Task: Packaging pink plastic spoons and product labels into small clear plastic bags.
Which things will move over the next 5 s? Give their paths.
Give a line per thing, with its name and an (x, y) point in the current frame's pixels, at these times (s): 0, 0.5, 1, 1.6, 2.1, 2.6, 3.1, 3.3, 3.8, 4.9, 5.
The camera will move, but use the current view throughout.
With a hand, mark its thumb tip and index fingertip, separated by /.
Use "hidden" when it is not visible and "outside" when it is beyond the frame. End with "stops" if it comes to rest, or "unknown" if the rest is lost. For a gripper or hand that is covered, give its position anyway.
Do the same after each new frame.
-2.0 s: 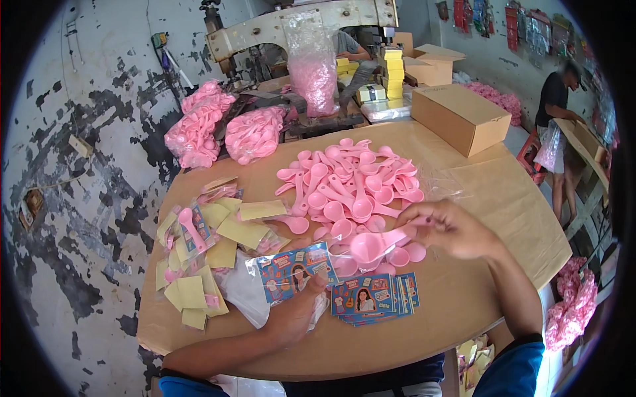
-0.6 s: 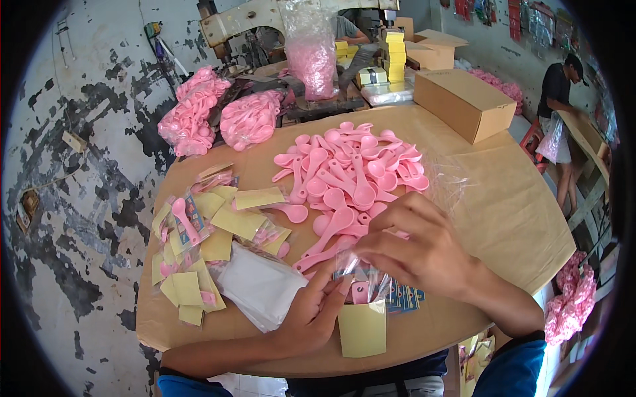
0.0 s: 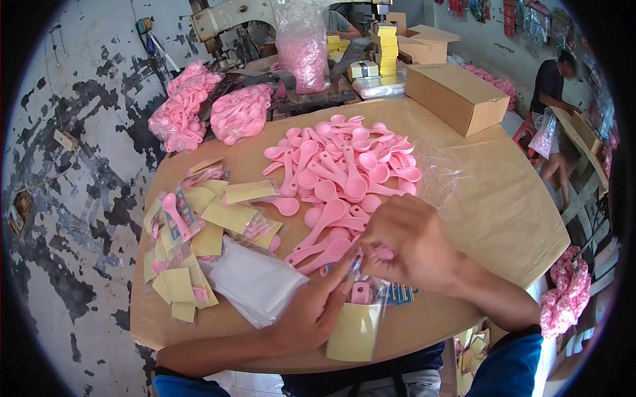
clear plastic bag: (357, 311) (359, 281) (357, 295) (364, 302) (369, 306) (373, 305) (382, 213) (229, 149) (205, 207) stops
blue label card with yellow back: (354, 331) (360, 309) (357, 311) (364, 308) (368, 316) (370, 316) (382, 222) (222, 150) (204, 204) stops
pink plastic spoon: (362, 293) (355, 274) (356, 276) (360, 272) (372, 280) (369, 279) (360, 170) hidden hidden hidden hidden
clear plastic bag: hidden hidden hidden hidden hidden hidden hidden hidden (262, 276) (276, 273) (273, 263)
left hand: (345, 285)/(347, 245) (337, 261)/(352, 253) (336, 263)/(351, 244) (341, 273)/(357, 269) (339, 287)/(358, 282) (363, 302)/(346, 292) (378, 311)/(355, 302) (381, 333)/(356, 330) (382, 355)/(363, 347) (283, 327)/(282, 312) (285, 329)/(281, 314)
right hand: (366, 250)/(375, 239) (467, 150)/(453, 136) (369, 270)/(353, 257) (391, 262)/(370, 254) (409, 279)/(390, 283) (415, 262)/(399, 259) (383, 164)/(382, 171) (287, 173)/(287, 188) (291, 267)/(303, 253) (295, 277)/(287, 270) (295, 266)/(288, 258)

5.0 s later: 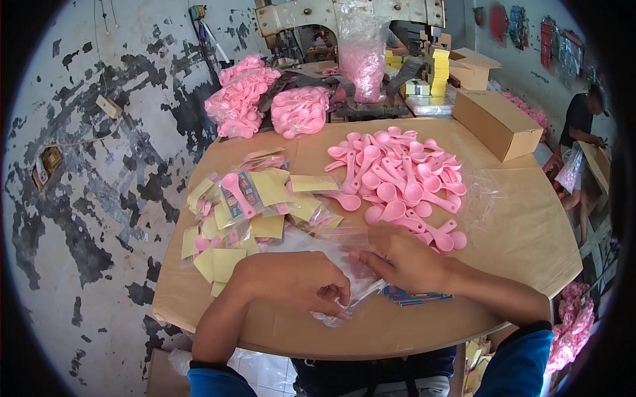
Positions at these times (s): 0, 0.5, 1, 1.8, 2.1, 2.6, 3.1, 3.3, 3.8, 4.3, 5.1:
clear plastic bag: (340, 248) (359, 221) (323, 194) (315, 199) (359, 188) (374, 248) (292, 177) (279, 173) (306, 188) (311, 188) (363, 228)
blue label card with yellow back: (412, 274) (412, 274) (412, 240) (399, 231) (396, 243) (372, 246) (266, 181) (258, 175) (282, 190) (287, 189) (336, 228)
pink plastic spoon: hidden hidden hidden hidden hidden hidden hidden hidden hidden (416, 184) (413, 229)
left hand: (344, 312)/(337, 300) (372, 227)/(391, 220) (347, 212)/(346, 196) (364, 216)/(362, 197) (377, 226)/(382, 214) (407, 256)/(396, 197) (308, 179)/(309, 161) (292, 167)/(290, 149) (329, 200)/(316, 160) (326, 196)/(312, 161) (363, 235)/(350, 191)
right hand: (361, 253)/(354, 246) (415, 258)/(411, 246) (421, 247)/(422, 239) (407, 241)/(398, 235) (405, 248)/(395, 241) (401, 246)/(393, 239) (371, 186)/(367, 200) (353, 209)/(349, 193) (378, 213)/(374, 199) (416, 171)/(408, 175) (423, 256)/(419, 220)

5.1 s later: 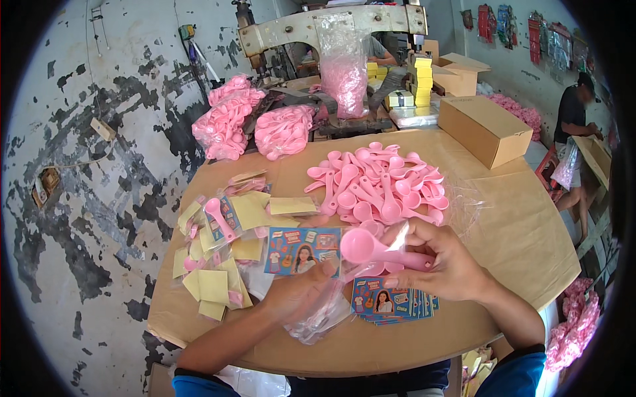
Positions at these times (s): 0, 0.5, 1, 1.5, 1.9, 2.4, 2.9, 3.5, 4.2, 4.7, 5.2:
clear plastic bag: (328, 252) (402, 213) (370, 284) (379, 313) (379, 320) (382, 295) (371, 296) (375, 300) (372, 309) (369, 311) (372, 304)
blue label card with yellow back: (302, 252) (394, 223) (373, 304) (377, 328) (375, 338) (377, 321) (371, 321) (373, 313) (371, 316) (366, 319) (369, 310)
pink plastic spoon: (380, 252) (388, 221) (377, 264) (393, 294) (395, 302) (395, 288) (387, 283) (383, 281) (387, 287) (387, 289) (382, 280)
left hand: (327, 259)/(318, 215) (328, 235)/(317, 208) (376, 309)/(389, 276) (362, 286)/(367, 251) (361, 299)/(370, 258) (362, 280)/(367, 248) (362, 278)/(366, 248) (360, 279)/(373, 268) (352, 286)/(361, 287) (349, 291)/(353, 292) (373, 298)/(352, 292)
right hand: (390, 279)/(386, 243) (430, 172)/(430, 169) (378, 221)/(373, 187) (386, 261)/(381, 245) (390, 264)/(393, 256) (482, 196)/(478, 192) (392, 289)/(386, 271) (394, 275)/(386, 267) (411, 292)/(394, 290) (410, 295)/(393, 296) (398, 290)/(398, 276)

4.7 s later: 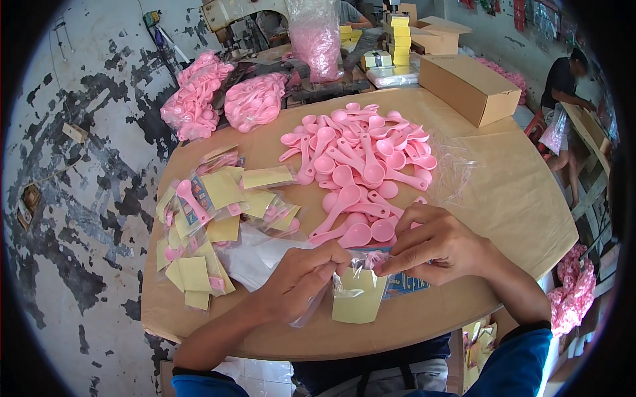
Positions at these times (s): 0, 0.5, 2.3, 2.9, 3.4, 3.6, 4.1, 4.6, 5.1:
clear plastic bag: (360, 287) (364, 276) (230, 176) stops
blue label card with yellow back: (358, 296) (361, 283) (226, 174) stops
clear plastic bag: hidden hidden (297, 188) (275, 178) (287, 183) (289, 187) (305, 195) (293, 194) (329, 207)
blue label card with yellow back: hidden hidden (370, 269) (370, 269) (366, 268) (368, 264) (406, 168) (394, 183) (373, 212)
left hand: (335, 266)/(340, 267) (363, 272)/(338, 267) (282, 148)/(314, 151) (309, 178)/(311, 165) (319, 177)/(322, 162) (326, 185)/(331, 177) (322, 182)/(327, 173) (324, 186)/(328, 176) (358, 207)/(365, 194)
right hand: (404, 266)/(385, 270) (390, 262)/(388, 246) (338, 216)/(356, 222) (397, 275)/(390, 240) (383, 263)/(380, 234) (384, 259)/(380, 236) (421, 173)/(414, 169) (414, 181)/(409, 173) (398, 213)/(388, 207)

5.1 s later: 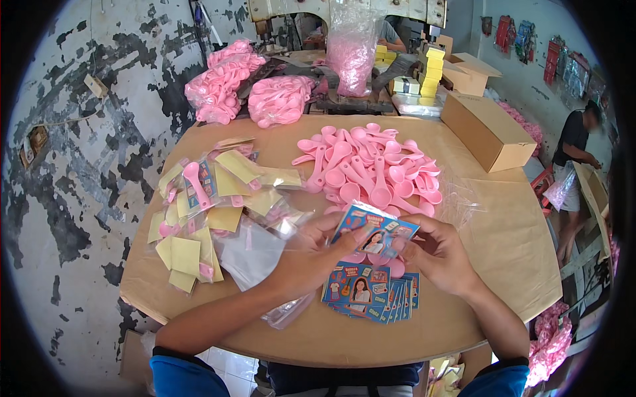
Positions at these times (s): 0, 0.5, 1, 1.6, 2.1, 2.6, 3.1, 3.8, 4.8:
clear plastic bag: (333, 220) (361, 254) (330, 239) (320, 201) (325, 203) (433, 193) (394, 267) (379, 300) (443, 277)
blue label card with yellow back: (375, 234) (360, 256) (309, 237) (293, 196) (296, 197) (419, 189) (389, 293) (378, 316) (448, 282)
pink plastic spoon: hidden hidden hidden hidden (404, 218) (451, 203) (389, 252) (384, 283) (440, 251)
left hand: (362, 226)/(370, 215) (370, 259)/(383, 225) (338, 261)/(338, 244) (336, 213)/(327, 173) (328, 201)/(321, 173) (356, 225)/(350, 195) (395, 293)/(407, 270) (369, 275)/(374, 236) (388, 313)/(396, 255)
right hand: (397, 239)/(389, 232) (380, 266)/(371, 251) (416, 234)/(399, 237) (402, 213)/(396, 194) (412, 230)/(404, 200) (478, 201)/(481, 188) (420, 242)/(425, 202) (390, 253)/(393, 235) (462, 231)/(458, 229)

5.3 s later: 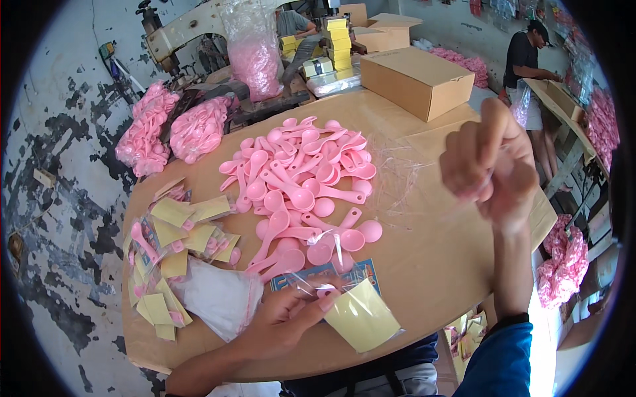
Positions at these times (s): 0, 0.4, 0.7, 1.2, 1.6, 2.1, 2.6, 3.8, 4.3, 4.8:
clear plastic bag: (350, 296) (345, 281) (334, 272) (333, 270) (333, 266) (332, 292) (341, 285) (337, 286) (335, 295) (337, 301)
blue label card with yellow back: (362, 316) (348, 298) (334, 296) (336, 298) (335, 297) (332, 308) (343, 301) (339, 296) (335, 302) (338, 307)
pink plastic spoon: (327, 293) (332, 270) (320, 266) (325, 267) (323, 263) (323, 273) (325, 267) (322, 260) (323, 266) (325, 271)
left hand: (333, 299)/(345, 284) (314, 270)/(330, 260) (305, 260)/(322, 248) (303, 260)/(324, 246) (303, 260)/(322, 243) (311, 267)/(328, 247) (313, 269)/(326, 249) (310, 264)/(322, 247) (308, 273)/(324, 267) (309, 285)/(322, 279)
right hand: (485, 146)/(473, 162) (419, 155)/(407, 142) (454, 142)/(445, 141) (448, 136)/(433, 124) (370, 241)/(354, 227) (342, 276)/(331, 267) (344, 262)/(332, 249) (349, 254)/(333, 242) (371, 270)/(346, 270) (378, 274)/(350, 280)

